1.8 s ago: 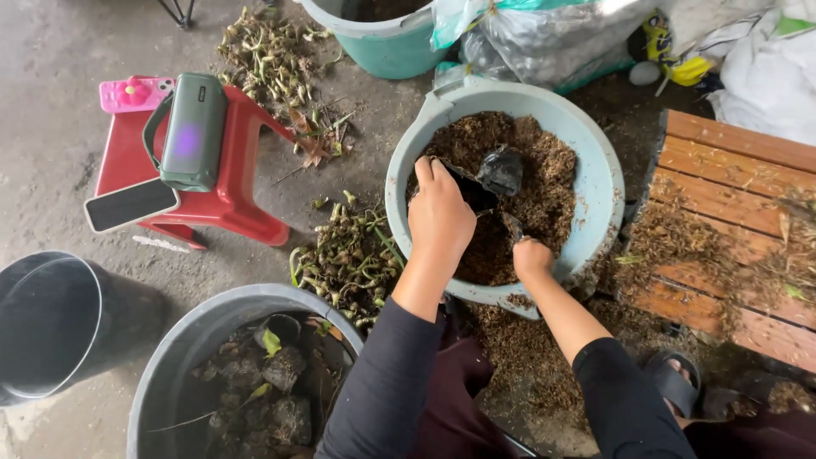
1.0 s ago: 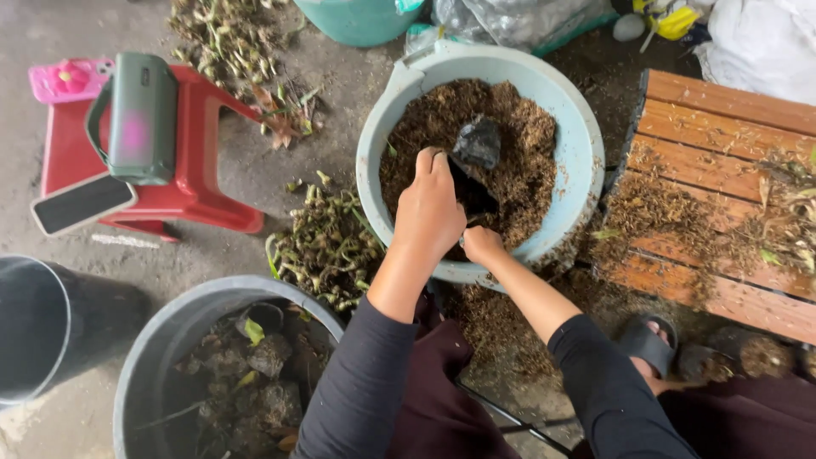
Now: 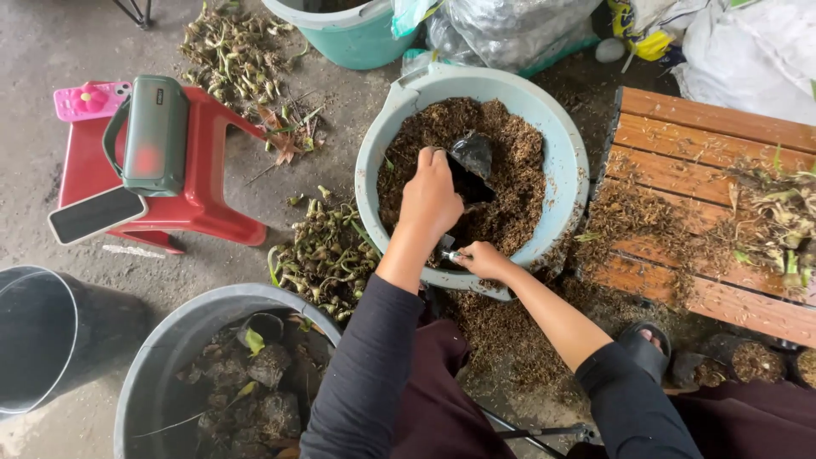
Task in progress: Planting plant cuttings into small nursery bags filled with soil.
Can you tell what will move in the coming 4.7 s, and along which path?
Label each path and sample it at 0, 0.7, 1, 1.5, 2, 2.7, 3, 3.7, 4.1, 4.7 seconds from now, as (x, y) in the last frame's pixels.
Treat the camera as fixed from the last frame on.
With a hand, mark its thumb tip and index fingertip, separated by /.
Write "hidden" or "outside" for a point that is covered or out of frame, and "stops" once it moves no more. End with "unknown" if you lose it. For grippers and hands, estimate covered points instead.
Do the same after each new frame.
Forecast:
black plastic nursery bag: (469, 184) (437, 174) (474, 185) (520, 240) (560, 229) (529, 224) (530, 226) (682, 263) (681, 262) (689, 262)
green-handled garden trowel: (451, 255) (546, 236) (613, 252) (633, 233) (636, 245) (651, 280) (634, 299) outside (796, 259) outside
left hand: (449, 197)/(440, 157) (417, 190)/(404, 148) (445, 201)/(445, 159) (496, 240)/(519, 207) (543, 238)/(542, 191) (517, 237)/(518, 190) (524, 252)/(532, 205) (697, 271)/(695, 219) (665, 273)/(673, 227) (677, 277)/(678, 228)
right hand: (455, 262)/(461, 257) (560, 248)/(558, 241) (627, 268)/(610, 265) (648, 236)/(635, 256) (662, 250)/(639, 262) (693, 289)/(668, 303) (682, 310)/(659, 310) outside (803, 249)/outside outside

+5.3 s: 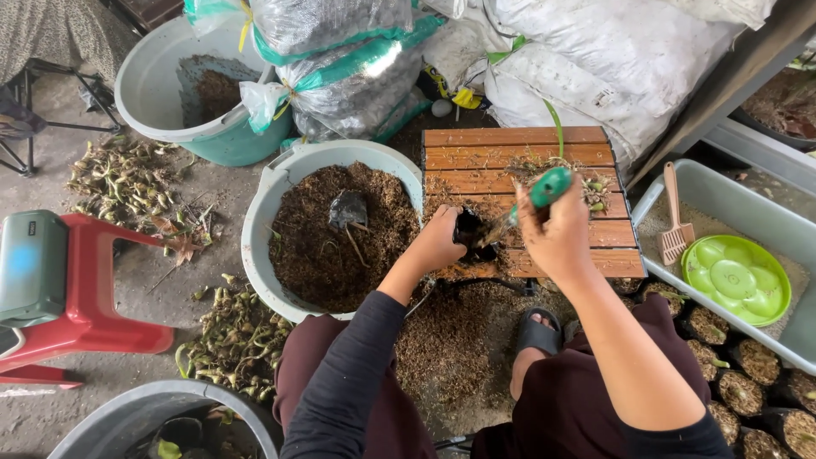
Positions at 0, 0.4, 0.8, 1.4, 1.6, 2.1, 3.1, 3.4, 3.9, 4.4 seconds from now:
green-handled garden trowel: (518, 214) (519, 212) (526, 217) (523, 215) (512, 222) (496, 228) (503, 232) (511, 233) (497, 231) (497, 232)
left hand: (462, 246)/(459, 211) (462, 246)/(457, 211) (453, 219)/(454, 198) (454, 222)/(456, 221) (462, 227)/(472, 199) (457, 214)/(450, 223) (453, 214)/(448, 214) (446, 214)/(439, 218) stops
right hand: (519, 193)/(534, 187) (524, 192)/(536, 186) (526, 202)/(538, 189) (527, 204)/(544, 191) (505, 219)/(521, 205) (490, 226)/(507, 214) (503, 225)/(517, 213) (516, 226)/(536, 215) (495, 224)/(508, 213) (491, 225)/(506, 216)

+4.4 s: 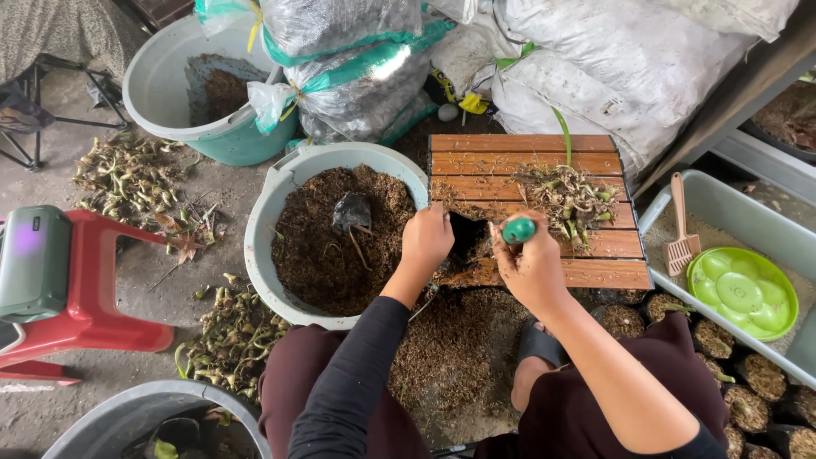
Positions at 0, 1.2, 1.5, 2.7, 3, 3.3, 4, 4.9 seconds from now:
black plastic nursery bag: (465, 241) (470, 239) (469, 235) (465, 238) (462, 236) (462, 241) (368, 226) (376, 233)
green-handled garden trowel: (502, 238) (524, 234) (504, 234) (512, 233) (508, 232) (584, 200) (526, 197) (526, 209)
left hand: (446, 218)/(442, 223) (451, 218)/(445, 220) (448, 217)/(445, 218) (445, 221)/(440, 225) (452, 225)/(439, 216) (439, 221)/(436, 230) (329, 210)/(331, 204) (339, 214)/(339, 206)
right hand: (497, 231)/(512, 223) (529, 226)/(544, 216) (506, 229)/(519, 223) (512, 226)/(523, 216) (510, 226)/(520, 218) (629, 175)/(639, 182) (550, 211)/(568, 205) (476, 244)/(483, 224)

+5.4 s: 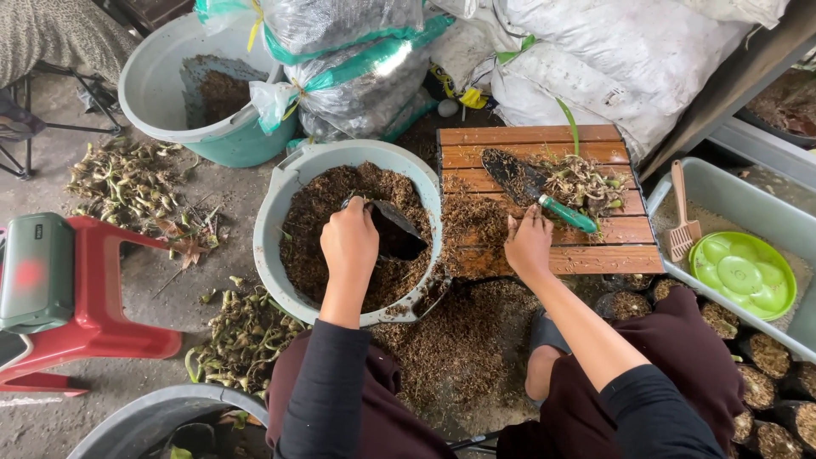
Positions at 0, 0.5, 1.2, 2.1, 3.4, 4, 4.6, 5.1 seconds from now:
black plastic nursery bag: (398, 232) (401, 231) (403, 234) (407, 227) (447, 229) (477, 228) (469, 232) (470, 232)
left hand: (363, 215)/(361, 208) (365, 214)/(364, 209) (366, 216)/(368, 217) (376, 209)/(376, 209) (420, 209)/(420, 212) (465, 214)/(451, 214) (451, 232)/(439, 205) (448, 236)/(436, 210)
right hand: (513, 219)/(535, 208) (492, 232)/(492, 220) (467, 223)/(491, 200) (450, 236)/(448, 240) (492, 203)/(491, 199) (490, 224)/(481, 210) (464, 233)/(456, 220) (472, 210)/(465, 202)

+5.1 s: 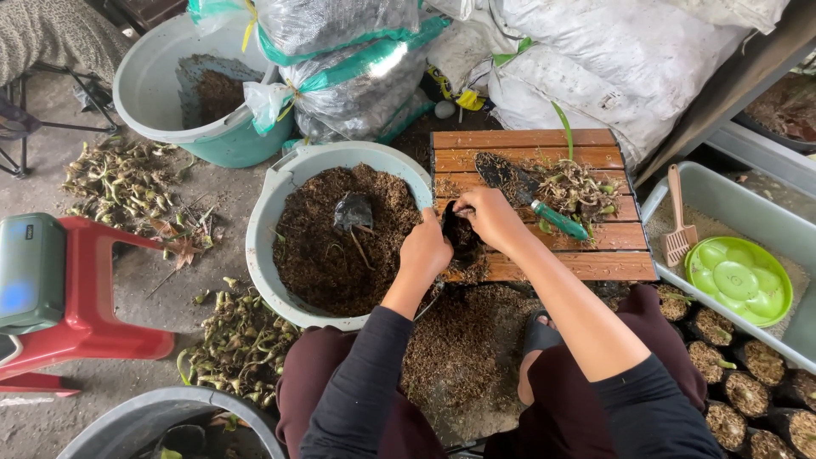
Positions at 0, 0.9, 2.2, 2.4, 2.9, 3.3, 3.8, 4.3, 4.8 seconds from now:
left hand: (440, 240)/(429, 214) (441, 219)/(438, 230) (447, 220)/(440, 212) (444, 220)/(443, 223) (446, 220)/(435, 218) (440, 241)/(434, 253) (457, 218)/(454, 222) (447, 221)/(443, 235) (446, 246)/(436, 226)
right hand: (464, 215)/(457, 207) (472, 240)/(475, 211) (468, 226)/(465, 206) (461, 221)/(449, 209) (463, 227)/(462, 208) (503, 221)/(500, 220) (461, 225)/(468, 219) (471, 232)/(470, 216) (486, 234)/(481, 220)

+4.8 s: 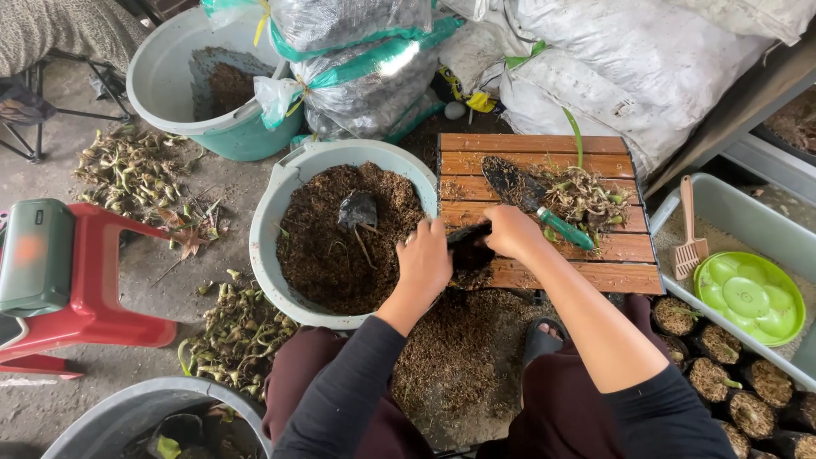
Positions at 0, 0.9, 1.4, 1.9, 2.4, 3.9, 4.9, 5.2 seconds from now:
left hand: (448, 250)/(439, 230) (449, 236)/(439, 234) (465, 232)/(454, 226) (462, 221)/(455, 233) (436, 236)/(424, 208) (448, 223)/(441, 231) (447, 224)/(439, 226) (453, 224)/(428, 215)
right hand: (489, 240)/(485, 226) (497, 248)/(494, 239) (467, 246)/(478, 219) (480, 244)/(480, 222) (497, 228)/(491, 208) (466, 230)/(460, 217) (472, 241)/(473, 213) (467, 238)/(479, 205)

